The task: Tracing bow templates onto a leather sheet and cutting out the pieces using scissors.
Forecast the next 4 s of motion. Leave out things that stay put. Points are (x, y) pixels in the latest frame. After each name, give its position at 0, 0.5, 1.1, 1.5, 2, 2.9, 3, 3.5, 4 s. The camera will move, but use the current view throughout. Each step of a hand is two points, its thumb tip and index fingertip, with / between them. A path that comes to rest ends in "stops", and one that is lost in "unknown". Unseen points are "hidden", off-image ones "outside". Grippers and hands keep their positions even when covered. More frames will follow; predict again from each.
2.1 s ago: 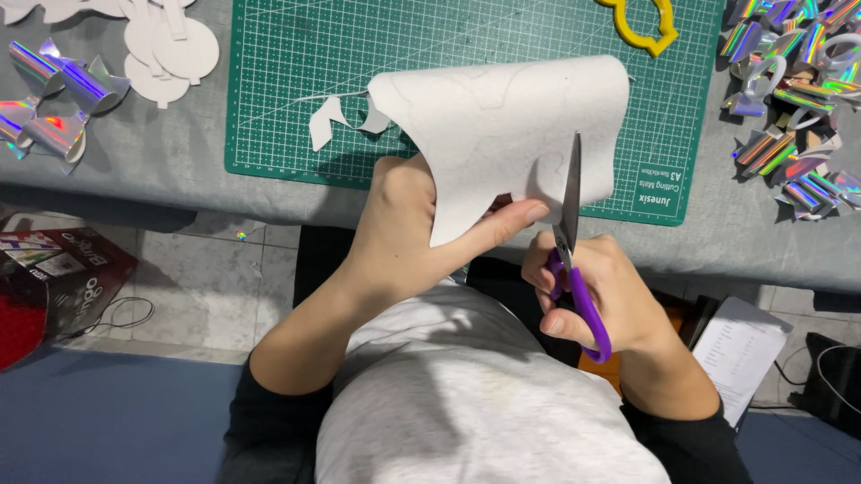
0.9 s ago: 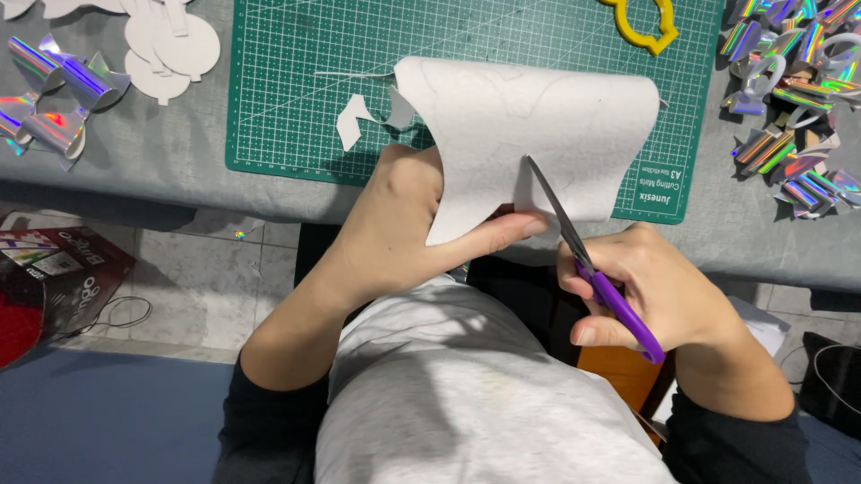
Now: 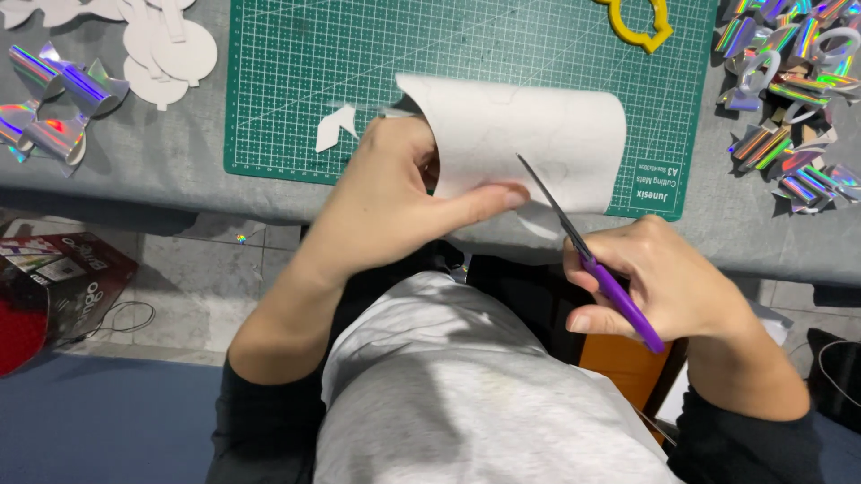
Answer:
purple-handled scissors: (585, 255) (552, 232) (551, 233) (561, 239) (569, 240) (591, 253) (595, 256) stops
white-backed leather sheet with traced outlines: (522, 145) (503, 125) (500, 117) (502, 110) (508, 114) (519, 126) (519, 124) (528, 129) (526, 131)
left hand: (520, 231)/(508, 190) (532, 199)/(518, 190) (520, 196)/(515, 206) (517, 198)/(503, 177) (518, 205)/(506, 176) (511, 222)/(493, 187) (517, 219)/(500, 185) (517, 221)/(498, 194) (519, 227)/(505, 182)
right hand: (566, 331)/(604, 287) (544, 312)/(509, 270) (545, 310)/(511, 262) (550, 318)/(535, 279) (568, 322)/(539, 271) (576, 338)/(604, 290) (579, 338)/(611, 289) (589, 337)/(625, 287) (591, 332)/(627, 284)

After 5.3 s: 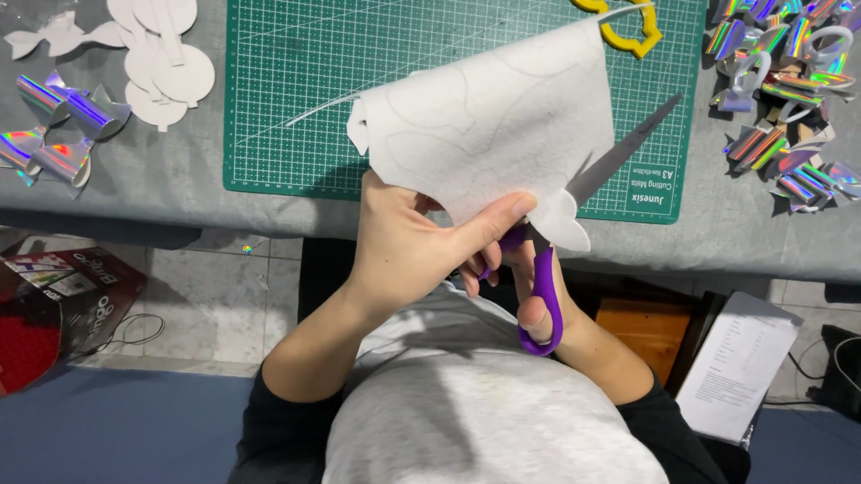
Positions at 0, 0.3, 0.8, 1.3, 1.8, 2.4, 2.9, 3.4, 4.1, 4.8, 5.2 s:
purple-handled scissors: (541, 239) (546, 243) (562, 249) (571, 245) (579, 251) (592, 257) (599, 262) (540, 235) (531, 235) (538, 252) (540, 257)
white-backed leather sheet with traced outlines: (498, 124) (500, 122) (505, 118) (523, 118) (532, 114) (550, 118) (558, 125) (551, 123) (513, 131) (514, 165) (517, 167)
left hand: (522, 203)/(513, 203) (519, 206)/(512, 213) (513, 208)/(504, 179) (516, 205)/(493, 209) (513, 207)/(478, 196) (511, 218)/(431, 214) (506, 223)/(439, 200) (511, 214)/(508, 113) (505, 193)/(498, 86) (498, 208)/(495, 80) (499, 206)/(510, 77)
right hand: (543, 321)/(487, 261) (554, 319)/(501, 263) (560, 326)/(531, 275) (586, 323)/(514, 250) (575, 332)/(576, 294) (587, 343)/(611, 297) (590, 347)/(623, 300) (490, 300)/(514, 277) (512, 316)/(508, 271) (523, 335)/(539, 296) (521, 339)/(546, 303)

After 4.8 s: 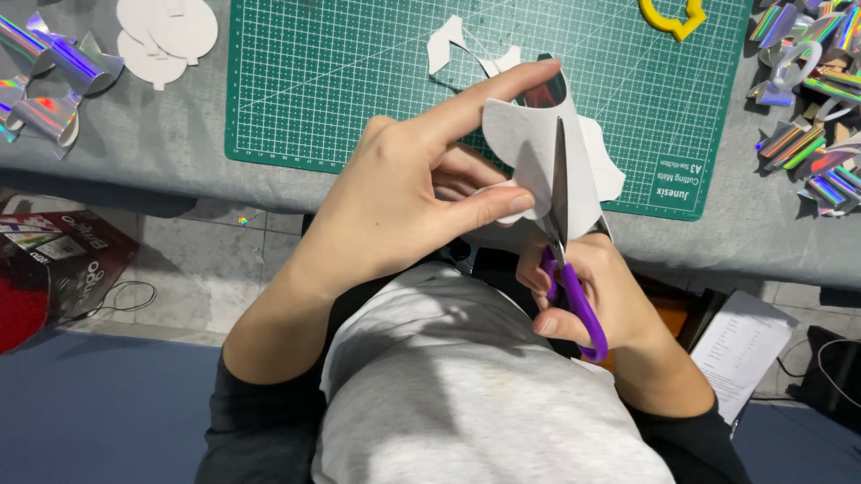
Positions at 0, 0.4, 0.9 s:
purple-handled scissors: (558, 247) (559, 252) (531, 228)
white-backed leather sheet with traced outlines: (549, 155) (553, 157) (549, 120)
left hand: (528, 199)/(536, 62) (529, 197)/(555, 60) (516, 179)/(512, 165)
right hand: (540, 330)/(555, 292) (536, 335)/(561, 299) (492, 309)/(504, 280)

